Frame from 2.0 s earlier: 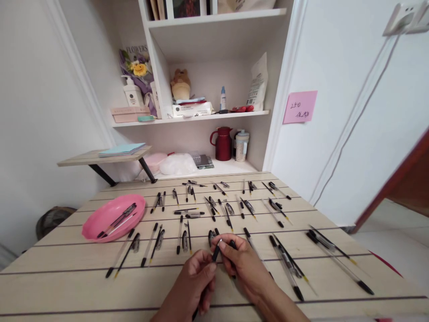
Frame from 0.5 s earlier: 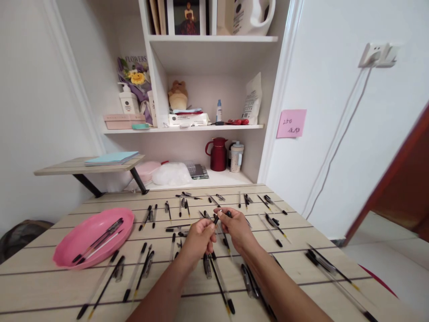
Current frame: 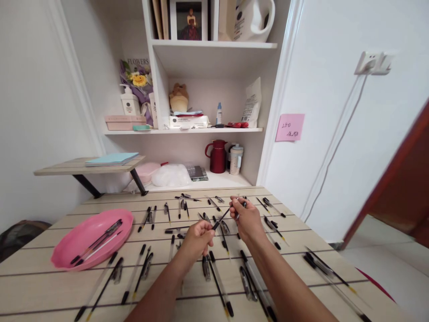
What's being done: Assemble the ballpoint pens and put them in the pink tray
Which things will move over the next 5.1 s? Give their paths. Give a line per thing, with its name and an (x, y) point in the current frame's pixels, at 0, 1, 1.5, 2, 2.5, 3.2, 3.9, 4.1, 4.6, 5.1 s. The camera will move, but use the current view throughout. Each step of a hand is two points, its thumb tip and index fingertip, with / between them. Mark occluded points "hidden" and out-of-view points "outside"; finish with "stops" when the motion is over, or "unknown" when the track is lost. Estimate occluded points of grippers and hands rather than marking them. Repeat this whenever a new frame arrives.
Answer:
clear pen barrel with black grip: (205, 238) (204, 238) (207, 238) (207, 238) (213, 238) (265, 238) (318, 282) (320, 282) (320, 280) (325, 288)
black ink refill: (224, 216) (290, 226) (320, 289) (312, 292) stops
clear and black pen cap: (243, 205) (279, 207) (294, 256) (293, 259) (300, 271) stops
left hand: (216, 232)/(213, 233) (218, 231)/(215, 232) (219, 233)/(217, 233) (218, 232)/(216, 233) (226, 234)/(223, 235) (275, 240)/(277, 235) (280, 256)/(292, 256) (285, 258)/(298, 258) (291, 257)/(306, 259) (258, 227)/(267, 226)
right hand: (232, 198)/(234, 198) (272, 210)/(274, 214) (295, 262)/(290, 258) (297, 262)/(294, 258) (301, 255)/(297, 259) (341, 287)/(340, 294) (348, 302)/(344, 307) (354, 306)/(346, 310) (354, 306)/(345, 309) (363, 310)/(350, 309)

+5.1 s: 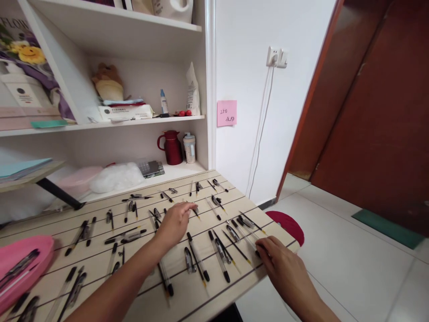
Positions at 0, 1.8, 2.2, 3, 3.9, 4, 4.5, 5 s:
clear pen barrel with black grip: hidden (104, 278) (171, 287) outside outside outside outside outside
clear and black pen cap: hidden (129, 256) (189, 267) (146, 264) (143, 309) stops
small silver pen tip: hidden hidden hidden (121, 266) (133, 281) (135, 281) (146, 248) (137, 276)
left hand: (190, 212)/(200, 208) (100, 283)/(114, 284) (178, 302)/(187, 279) (107, 301)/(122, 293) (116, 317)/(128, 317) (116, 318)/(130, 313) (112, 318)/(129, 310) (105, 316)/(122, 310)

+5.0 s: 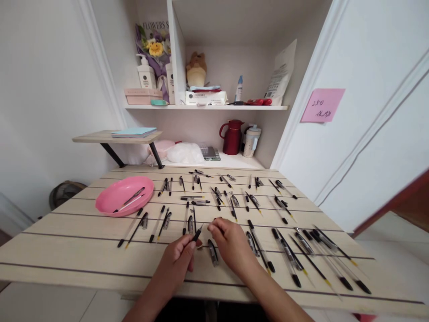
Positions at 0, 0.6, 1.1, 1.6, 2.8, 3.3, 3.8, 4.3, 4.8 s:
clear pen barrel with black grip: (190, 245) (184, 245) (196, 246) (202, 246) (198, 262) stops
black ink refill: hidden (233, 202) (216, 249) (218, 253) stops
clear pen barrel with black grip: (130, 199) (130, 199) (130, 199) (130, 199) (130, 199) (131, 198) (135, 187) (206, 251) (203, 237)
clear and black pen cap: (139, 191) (139, 191) (139, 191) (139, 191) (139, 191) (138, 192) (145, 175) (222, 236) (217, 222)
small silver pen tip: (209, 228) (207, 258) stops
left hand: (197, 242)/(201, 245) (188, 244)/(193, 239) (197, 245)/(202, 243) (203, 248)/(206, 240) (194, 249)/(198, 249) (131, 198)/(131, 200) (140, 193)/(139, 195) (208, 259)/(213, 261) (205, 241)/(208, 237)
right hand: (209, 229)/(209, 238) (247, 205)/(243, 203) (231, 280)/(218, 273) (227, 277)/(220, 279) (227, 278)/(219, 278) (228, 284)/(220, 276) (227, 273)/(220, 268) (215, 233)/(216, 240) (209, 220)/(211, 222)

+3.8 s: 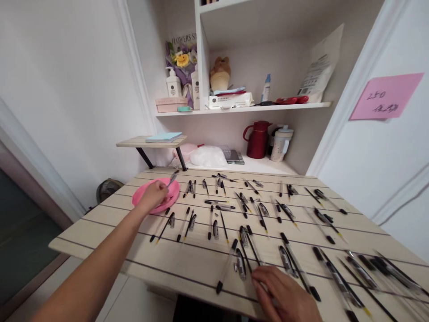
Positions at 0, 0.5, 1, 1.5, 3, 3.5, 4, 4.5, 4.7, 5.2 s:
clear pen barrel with black grip: (166, 187) (237, 259) (233, 243) (212, 240) (203, 263) (199, 268) (193, 269) (190, 265) stops
clear and black pen cap: (174, 176) (253, 245) (247, 229) (225, 220) (237, 214) (229, 230) (224, 230) (221, 234) (221, 234) (219, 239)
small silver pen tip: hidden hidden hidden hidden (224, 233) (218, 238) (213, 240) (211, 246) (211, 247) (210, 252)
left hand: (169, 193)/(168, 194) (239, 268)/(244, 271) (235, 248)/(237, 245) (217, 239)/(219, 241) (213, 251)/(223, 248) (208, 250)/(217, 254) (201, 251)/(212, 256) (198, 255)/(208, 263) (198, 256)/(206, 265) (198, 261)/(205, 266)
right hand: (260, 288)/(252, 281) (246, 241)/(246, 248) (238, 226)/(239, 228) (216, 221)/(219, 221) (235, 213)/(235, 209) (214, 234)/(220, 237) (211, 238)/(211, 237) (209, 248)/(211, 244) (210, 250)/(210, 243) (213, 256)/(210, 252)

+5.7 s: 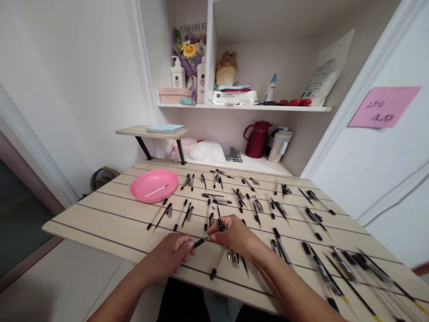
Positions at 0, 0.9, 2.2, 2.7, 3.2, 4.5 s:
clear pen barrel with black grip: (184, 251) (178, 243) (188, 241) (189, 243) stops
clear and black pen cap: (222, 224) (224, 217) (216, 231) (211, 239) (211, 239) (207, 246)
black ink refill: hidden (207, 229) (204, 242) (203, 246) (203, 243) (209, 242)
left hand: (195, 241)/(194, 257) (187, 242)/(191, 237) (195, 241)/(197, 238) (196, 243)/(197, 239) (191, 253)/(198, 242) (191, 254)/(199, 239)
right hand: (210, 240)/(209, 236) (223, 225)/(220, 227) (220, 238)/(216, 235) (214, 248)/(211, 244) (218, 242)/(212, 238) (221, 249)/(215, 242)

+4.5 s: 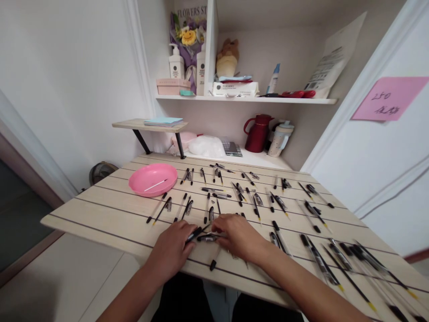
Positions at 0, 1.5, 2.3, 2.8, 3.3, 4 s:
clear pen barrel with black grip: (188, 239) (203, 231) hidden hidden hidden hidden
clear pen barrel with black grip: (387, 283) (387, 283) (387, 283) (387, 283) (329, 212) (304, 218)
black ink refill: (386, 269) (386, 269) (386, 269) (386, 269) (388, 260) (391, 248)
left hand: (191, 246)/(199, 231) (200, 237)/(203, 227) unknown
right hand: (220, 241)/(215, 235) (273, 283)/(263, 279) outside (425, 302)/(418, 309) (397, 238)/(386, 244) (426, 274)/(420, 277)

